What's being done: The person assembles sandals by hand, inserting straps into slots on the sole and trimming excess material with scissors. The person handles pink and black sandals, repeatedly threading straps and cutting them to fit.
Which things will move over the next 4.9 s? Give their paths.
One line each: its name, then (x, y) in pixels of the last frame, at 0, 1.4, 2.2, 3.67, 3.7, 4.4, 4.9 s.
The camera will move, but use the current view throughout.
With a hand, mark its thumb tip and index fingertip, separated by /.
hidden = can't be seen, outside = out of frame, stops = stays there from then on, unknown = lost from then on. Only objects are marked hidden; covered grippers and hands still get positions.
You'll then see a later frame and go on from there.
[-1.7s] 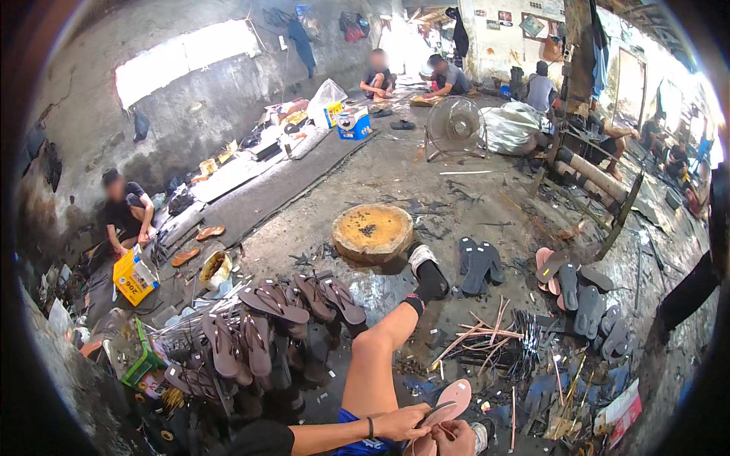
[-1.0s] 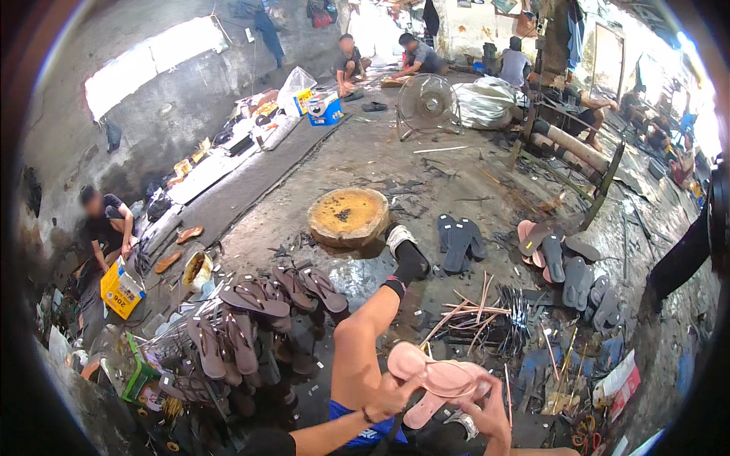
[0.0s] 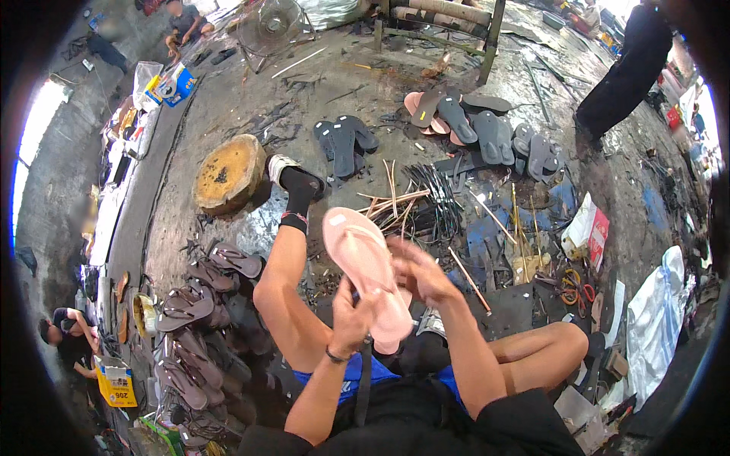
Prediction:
pink flip-flop sandal: (365, 271) (260, 327) stops
long pink strap: (470, 279) (463, 252) (408, 234) (308, 251) (310, 251) (324, 265) (352, 264)
left hand: (377, 291)/(369, 266) (275, 329)/(252, 326) (395, 280)/(396, 274) (259, 227)/(262, 222) (263, 228)/(265, 223) (286, 251)/(288, 247) (312, 249)/(317, 245)
right hand: (393, 260)/(386, 245) (463, 253)/(464, 250) (475, 224)/(478, 220) (368, 264)/(365, 263) (371, 266)/(369, 265) (380, 278)/(379, 273) (397, 287)/(399, 282)

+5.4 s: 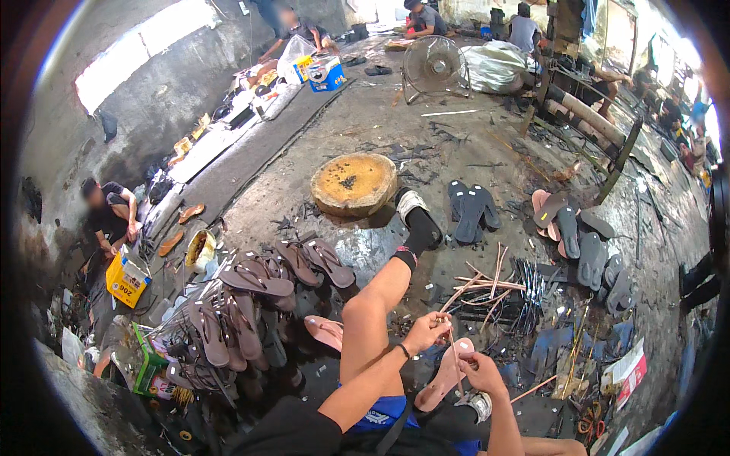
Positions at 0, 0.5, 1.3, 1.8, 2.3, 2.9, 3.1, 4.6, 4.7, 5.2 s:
long pink strap: (455, 355) (457, 352) (455, 353) (458, 352) (458, 354) (460, 356) (462, 352) (533, 270) (557, 270) (568, 403)
pink multi-strand sandal strap: hidden hidden hidden hidden hidden hidden hidden (321, 249) (365, 229) (613, 343)
left hand: (448, 324)/(449, 317) (448, 322)/(449, 316) (448, 323)/(450, 318) (450, 326)/(451, 321) (450, 328)/(451, 322) (451, 327)/(452, 323) (450, 324)/(446, 316) (317, 262)/(316, 262) (357, 247)/(357, 243) (609, 347)/(612, 341)
right hand: (460, 364)/(462, 358) (459, 357)/(454, 358) (455, 359)/(455, 362) (458, 361)/(460, 363) (458, 362)/(460, 363) (460, 362)/(462, 363) (465, 360)/(468, 360) (536, 335)/(528, 330) (553, 343)/(545, 337) (561, 428)/(558, 418)

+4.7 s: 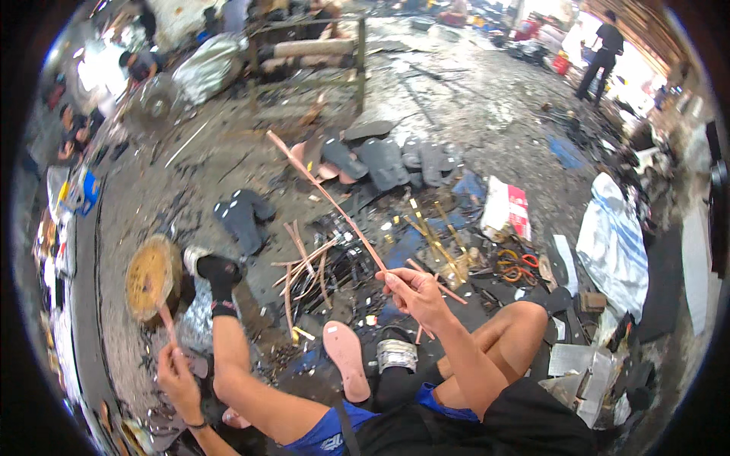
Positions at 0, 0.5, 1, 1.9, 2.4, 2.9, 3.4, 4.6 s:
long pink strap: (342, 212) (466, 296) stops
pink multi-strand sandal strap: (170, 328) (448, 229) (416, 250) (399, 242) (444, 279) (418, 272) (449, 286) (358, 329)
short pink strap: (421, 325) (421, 325) (421, 325) (421, 325) (421, 325) (421, 325) (421, 325) (425, 287)
red-handled scissors: (527, 261) (527, 261) (527, 261) (532, 273) (491, 255) (455, 306) (479, 306) (503, 298)
left hand: (177, 348)/(177, 343) (445, 237)/(447, 226) (407, 242)/(411, 236) (400, 230)/(403, 225) (442, 282)/(438, 283) (412, 274)/(411, 282) (449, 287)/(445, 294) (334, 289)/(329, 278)
right hand: (388, 276)/(378, 277) (477, 327)/(465, 323) (468, 335)/(464, 330) (524, 287)/(533, 280) (458, 263)/(460, 271) (451, 307)/(447, 330) (465, 310)/(464, 327) (428, 293)/(427, 288)

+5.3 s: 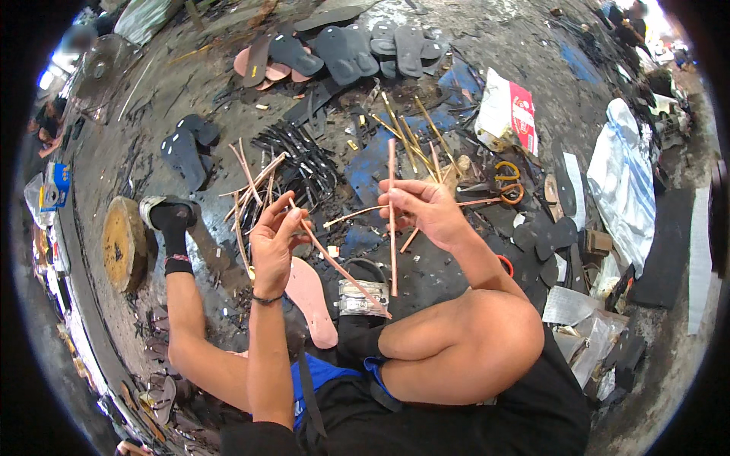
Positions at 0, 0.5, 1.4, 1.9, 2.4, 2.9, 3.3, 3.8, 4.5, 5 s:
pink flip-flop sole: (310, 301) (310, 301) (310, 301) (310, 301) (310, 301) (279, 327) (289, 361) (295, 363) (300, 362) (307, 358)
pink multi-strand sandal strap: (336, 264) (337, 273) (328, 259) (306, 267) (361, 271) (295, 318) (324, 350) (359, 339) (365, 329) (378, 321)
short pink strap: (392, 217) (379, 257) stops
thin pink strap: (436, 165) (437, 158) (419, 200) (404, 234) stops
left hand: (293, 211)/(290, 193) (298, 221)/(294, 205) (270, 212)/(268, 186) (265, 240)/(259, 223) (285, 251)/(275, 242) (265, 317)/(254, 305) (284, 363)/(269, 350) (278, 356)/(264, 346) (284, 358)/(274, 340) (302, 355)/(284, 340)
right hand: (391, 193)/(378, 191) (439, 168)/(441, 166) (328, 259)/(326, 250) (284, 268)/(275, 249) (299, 261)/(303, 251) (285, 323)/(282, 311) (282, 360)/(285, 347) (286, 348)/(291, 338) (303, 348)/(300, 334) (309, 346)/(313, 332)

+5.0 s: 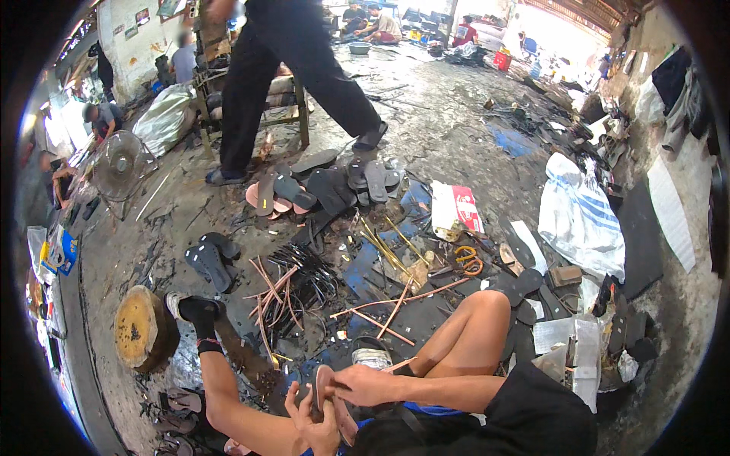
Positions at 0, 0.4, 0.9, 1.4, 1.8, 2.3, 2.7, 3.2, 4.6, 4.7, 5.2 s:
pink flip-flop sole: (333, 406) (332, 377) (273, 351) (274, 347) (284, 348) (283, 353) (316, 380) (334, 421) (349, 390) (344, 392) (289, 395)
pink multi-strand sandal strap: (388, 368) (387, 325) (295, 336) (302, 327) (314, 327) (298, 332) (331, 360) (338, 418) (346, 377) (341, 378) (277, 383)
left hand: (328, 404)/(312, 391) (333, 417)/(321, 410) (298, 383)/(292, 375) (306, 379)/(295, 367) (314, 383)/(298, 372) (309, 384)/(304, 372) (317, 418)/(305, 402) (328, 424)/(319, 414) (357, 423)/(360, 413) (346, 418)/(353, 408) (301, 402)/(290, 394)
right hand: (334, 393)/(336, 386) (350, 353)/(354, 348) (329, 388)/(330, 383) (313, 368)/(317, 360) (317, 368)/(322, 362) (317, 378)/(319, 370) (337, 338)/(333, 329) (344, 410)/(337, 404) (318, 364)/(317, 351) (316, 366)/(316, 352) (320, 398)/(311, 401)

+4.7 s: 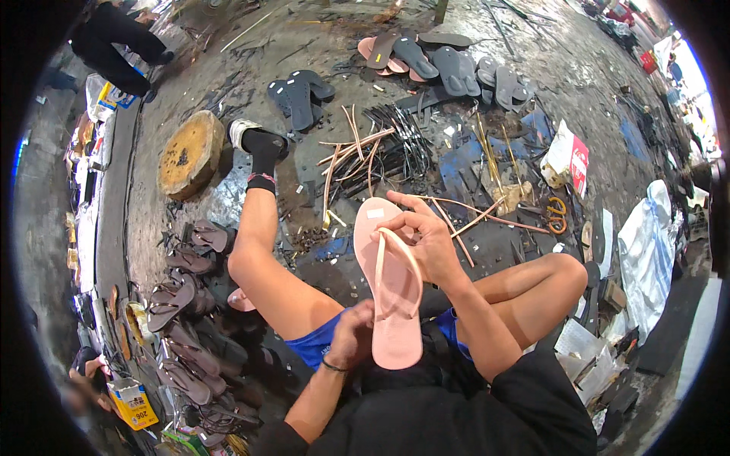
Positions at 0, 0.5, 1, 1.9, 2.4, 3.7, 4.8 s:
pink flip-flop sole: (389, 282) (324, 262) (260, 358) hidden hidden hidden hidden
pink multi-strand sandal strap: (397, 264) (320, 245) (257, 351) hidden hidden hidden hidden
black sandal sole: (315, 88) (315, 88) (315, 88) (309, 74) (292, 83) (360, 190) (352, 215)
stack of black sandal soles: (294, 103) (294, 103) (294, 103) (284, 97) (286, 89) (322, 199) (307, 204)
black multi-strand sandal strap: hidden hidden hidden hidden (358, 114) (432, 161) (379, 256)
left hand: (377, 313)/(390, 304) (338, 275)/(330, 261) (245, 367)/(220, 361) (300, 109)/(274, 108) (321, 97)/(288, 91) (361, 204)/(339, 192) (357, 232)/(336, 211)
right hand: (377, 240)/(384, 223) (360, 278)/(348, 277) (317, 249)/(315, 244) (322, 109)/(326, 93) (357, 151)/(369, 130) (451, 156)/(445, 145) (381, 229)/(377, 225)

